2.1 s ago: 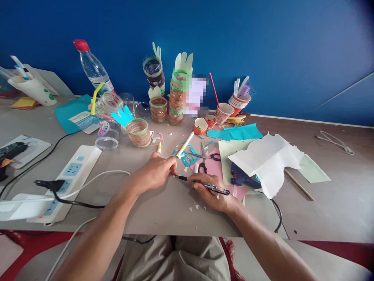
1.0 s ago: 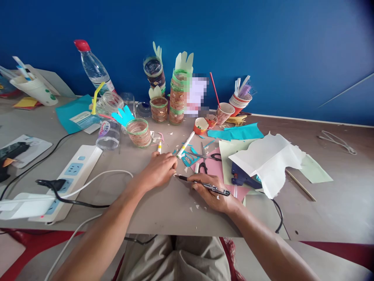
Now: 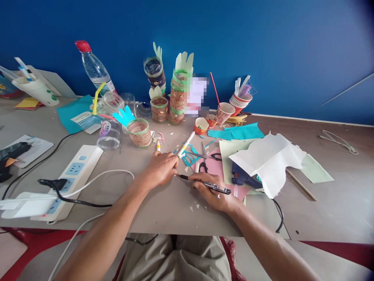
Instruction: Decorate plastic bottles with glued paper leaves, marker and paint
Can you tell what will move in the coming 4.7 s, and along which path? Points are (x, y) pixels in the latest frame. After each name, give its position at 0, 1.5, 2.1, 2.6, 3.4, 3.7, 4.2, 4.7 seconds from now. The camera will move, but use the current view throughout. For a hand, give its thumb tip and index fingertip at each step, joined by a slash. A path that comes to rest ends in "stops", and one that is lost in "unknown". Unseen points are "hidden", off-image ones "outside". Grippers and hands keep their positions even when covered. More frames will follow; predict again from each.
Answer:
black pen: (204, 183) (203, 182) (203, 182) (210, 178) (217, 171) (205, 170) (194, 177) (194, 177)
left hand: (174, 170)/(174, 170) (174, 169)/(174, 170) (174, 169)/(174, 170) (173, 169)/(173, 170) (174, 164)/(176, 171) (173, 164)/(174, 171) (173, 160)/(174, 167) (173, 157)/(175, 163)
right hand: (194, 181)/(188, 181) (195, 180)/(188, 181) (195, 180)/(188, 181) (202, 176)/(193, 176) (209, 166)/(203, 159) (207, 170)/(198, 160) (209, 166)/(201, 163) (202, 167)/(193, 168)

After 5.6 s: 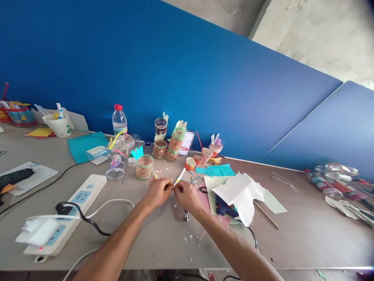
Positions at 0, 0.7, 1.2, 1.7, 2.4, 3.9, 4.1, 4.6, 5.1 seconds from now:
cut plastic bottle with blue paper leaves: (144, 166) (144, 166) (143, 167) (172, 163) (163, 174) stops
left hand: (169, 187)/(172, 191) (172, 183)/(173, 191) (172, 186)/(173, 195) (161, 172)/(158, 166) (156, 163)/(169, 166) (153, 161)/(166, 164) (153, 161)/(167, 163) (154, 161)/(166, 162) (154, 161)/(166, 166)
right hand: (177, 190)/(175, 193) (183, 174)/(181, 178) (154, 167)/(154, 171) (185, 160)/(184, 162) (190, 181)/(191, 185) (180, 218)/(176, 211) (177, 221)/(177, 212) (173, 219)/(175, 208) (178, 211)/(177, 215)

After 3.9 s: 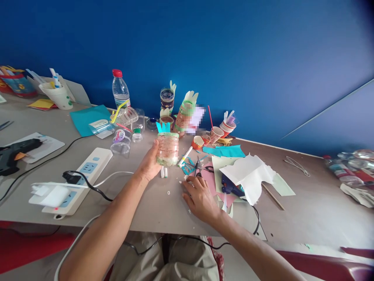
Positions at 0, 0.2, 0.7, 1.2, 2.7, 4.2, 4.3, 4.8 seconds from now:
right hand: (184, 193)/(180, 186) (181, 195)/(181, 187) (177, 193)/(179, 184) (182, 186)/(181, 190) (176, 187)/(176, 190) (242, 195)/(234, 191) (244, 194)/(237, 187) (238, 193)/(232, 179)

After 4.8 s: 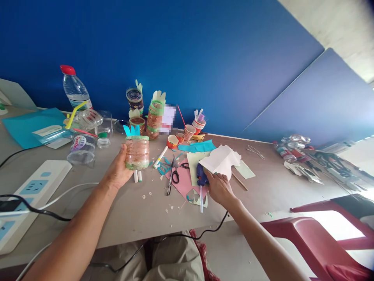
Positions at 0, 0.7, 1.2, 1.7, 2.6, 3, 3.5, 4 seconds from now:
cut plastic bottle with blue paper leaves: (137, 152) (138, 153) (138, 154) (140, 155) (144, 156) stops
blue hot glue gun: (202, 177) (241, 172) (185, 162) (176, 166) stops
left hand: (124, 141)/(141, 143) (126, 142)/(142, 144) (125, 146)/(144, 147) (128, 147)/(145, 147) (135, 149)/(149, 149) stops
right hand: (212, 185)/(206, 173) (221, 182)/(218, 166) (176, 171)/(172, 172) (167, 177)/(167, 180) (171, 170)/(169, 178) stops

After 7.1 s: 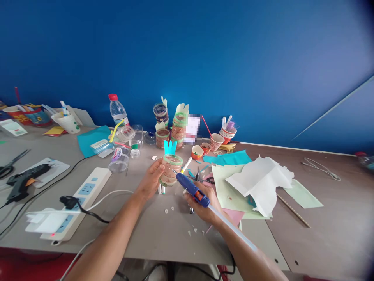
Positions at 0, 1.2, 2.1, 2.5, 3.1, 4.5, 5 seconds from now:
blue hot glue gun: (193, 190) (191, 189) (200, 183) (199, 184) (198, 184) (198, 183) (198, 186)
left hand: (165, 165)/(172, 161) (163, 163)/(169, 159) (157, 160)/(170, 162) stops

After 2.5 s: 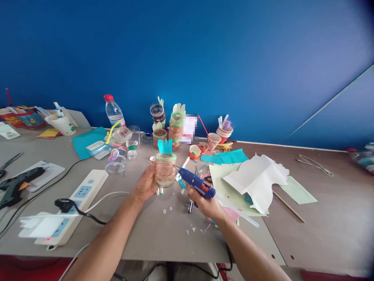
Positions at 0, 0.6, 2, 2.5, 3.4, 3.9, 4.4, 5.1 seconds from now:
cut plastic bottle with blue paper leaves: (165, 169) (165, 169) (165, 168) (165, 167) (167, 167) (163, 167) (158, 164) (155, 161)
blue hot glue gun: (196, 183) (196, 183) (196, 183) (195, 186) (191, 187) (196, 184) (209, 177) (224, 197)
left hand: (155, 162)/(169, 162) (155, 161)/(168, 162) (155, 162)/(168, 162) (156, 162)/(166, 161) (160, 163)/(167, 161) (155, 159)/(164, 159) (148, 155)/(158, 156) (143, 152)/(156, 152)
right hand: (187, 188)/(192, 195) (186, 188)/(193, 195) (186, 187)/(193, 196) (185, 191)/(188, 196) (183, 191)/(190, 197) (193, 191)/(182, 191) (200, 186)/(197, 188) (232, 206)/(225, 195)

